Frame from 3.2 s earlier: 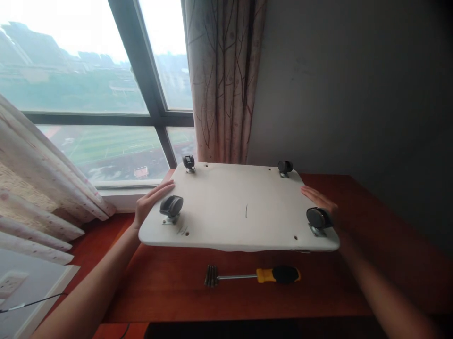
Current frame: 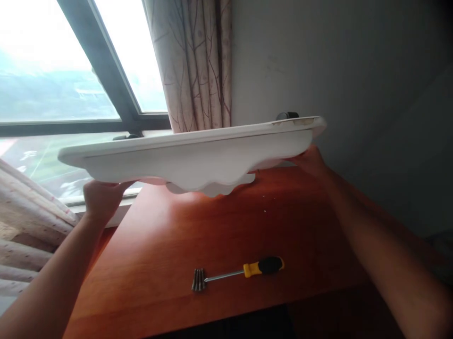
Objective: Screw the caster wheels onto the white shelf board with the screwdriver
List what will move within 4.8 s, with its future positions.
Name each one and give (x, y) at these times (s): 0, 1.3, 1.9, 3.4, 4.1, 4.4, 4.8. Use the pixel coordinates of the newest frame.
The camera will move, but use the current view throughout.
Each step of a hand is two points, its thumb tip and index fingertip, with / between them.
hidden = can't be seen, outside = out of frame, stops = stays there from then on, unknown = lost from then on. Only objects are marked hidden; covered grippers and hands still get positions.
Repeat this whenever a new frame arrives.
white shelf board with casters: (202, 158) (209, 168) stops
left hand: (136, 176)/(130, 177) (154, 182)/(147, 173) (155, 182)/(150, 173) (155, 181)/(151, 171) stops
right hand: (282, 156)/(285, 152) (269, 163)/(269, 158) (269, 175)/(272, 165) (260, 198)/(270, 175) (258, 198)/(259, 192) (257, 198)/(261, 188) (260, 192)/(272, 170)

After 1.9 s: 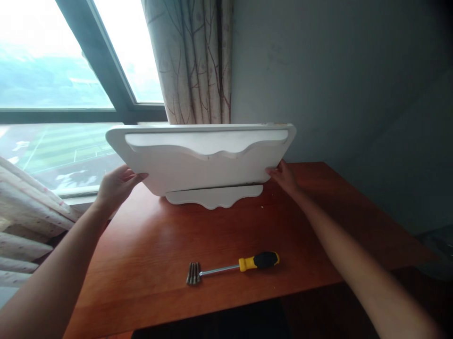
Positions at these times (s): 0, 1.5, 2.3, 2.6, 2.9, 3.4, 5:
white shelf board with casters: (207, 166) (208, 166) (208, 164) (208, 165) (209, 165) (208, 166) (207, 184)
left hand: (150, 175)/(144, 166) (149, 174)/(145, 164) (149, 173)/(145, 161) (148, 174)/(145, 162) (149, 175)/(145, 162) (148, 176)/(145, 165) (126, 173)/(134, 169)
right hand: (267, 171)/(270, 161) (257, 194)/(267, 171) (255, 194)/(257, 188) (254, 194)/(259, 184) (257, 188)/(270, 167) (258, 188)/(267, 169) (291, 158)/(287, 162)

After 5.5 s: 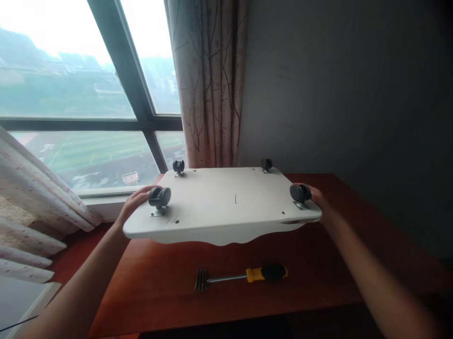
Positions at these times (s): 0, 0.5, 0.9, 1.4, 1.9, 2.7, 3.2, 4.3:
white shelf board with casters: (224, 201) (224, 207) stops
left hand: (153, 194)/(159, 189) (157, 201)/(163, 194) (158, 205)/(161, 198) (158, 204)/(160, 195) (159, 202)/(160, 192) (158, 202)/(160, 193) (157, 202)/(158, 194) (185, 286)/(189, 285)
right hand: (297, 192)/(294, 189) (292, 199)/(291, 198) (294, 203)/(292, 200) (293, 199)/(292, 194) (294, 198)/(293, 193) (293, 199)/(291, 193) (294, 199)/(291, 194) (277, 285)/(265, 272)

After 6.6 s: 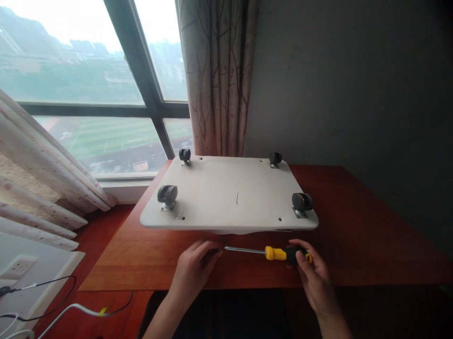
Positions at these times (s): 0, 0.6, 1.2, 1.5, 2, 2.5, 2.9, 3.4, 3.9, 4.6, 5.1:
yellow and black screwdriver: (275, 253) (282, 249) (356, 202) (350, 197) (328, 197) (323, 191) (319, 186) (312, 194) (311, 193) (310, 196) (304, 199)
metal screw: (215, 250) (206, 247) (277, 215) (279, 217) stops
left hand: (218, 252)/(219, 253) (207, 251)/(206, 248) (278, 219)/(280, 217) (282, 217)/(285, 216) (280, 219)/(286, 218) (281, 220)/(289, 213) (282, 220)/(289, 214) (281, 219)/(289, 213) (280, 221)/(289, 214) (279, 223)/(289, 215) (276, 225)/(286, 215)
right hand: (297, 252)/(291, 242) (306, 248)/(301, 236) (399, 194)/(426, 171) (381, 184)/(412, 149) (351, 185)/(364, 155) unknown

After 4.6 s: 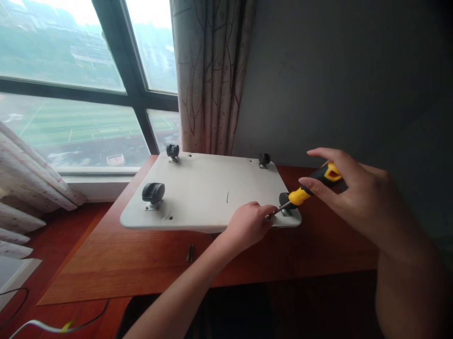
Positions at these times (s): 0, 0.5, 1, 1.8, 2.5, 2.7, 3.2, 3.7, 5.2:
yellow and black screwdriver: (299, 196) (294, 199) (295, 197) (291, 197) (290, 199) (289, 198) (293, 201) (292, 196) (304, 209)
left hand: (267, 221)/(277, 214) (265, 224)/(275, 214) (228, 247)/(237, 242) (182, 261)/(190, 255) (180, 263)/(188, 256) (181, 254)/(191, 243) (196, 234)/(210, 226) (197, 233)/(209, 226) (182, 257)/(190, 253)
right hand: (306, 180)/(309, 157) (298, 185)/(301, 161) (297, 181)/(306, 158) (301, 182)/(300, 160) (302, 189)/(298, 155) (304, 189)/(295, 157) (307, 195)/(301, 176) (296, 182)/(305, 171) (316, 191)/(326, 177)

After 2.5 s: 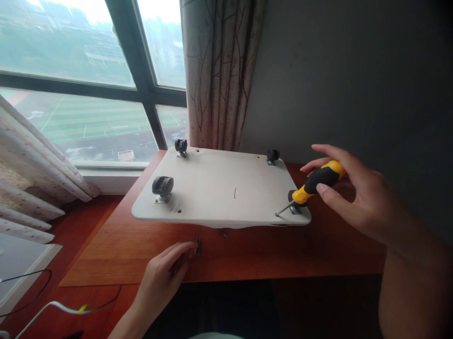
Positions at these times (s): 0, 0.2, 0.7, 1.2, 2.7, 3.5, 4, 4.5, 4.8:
yellow and black screwdriver: (302, 195) (301, 194) (305, 198) (304, 193) (316, 206) (314, 212) (319, 216) (320, 206) (321, 199)
metal screw: (225, 233) (225, 233) (225, 233) (225, 233) (225, 233) (223, 236) (236, 228) (255, 216) (255, 218)
left hand: (187, 255)/(195, 249) (188, 247)/(199, 236) (203, 228)/(217, 220) (204, 227)/(216, 220) (189, 249)/(197, 246) (215, 239)/(222, 238) (231, 239)/(230, 244) (252, 220)/(255, 215) (252, 223)/(258, 212)
right hand: (315, 185)/(312, 149) (317, 186)/(309, 151) (320, 192)/(314, 172) (308, 177)/(318, 166) (330, 188)/(341, 173) (327, 193)/(336, 178) (331, 198)/(341, 181) unknown

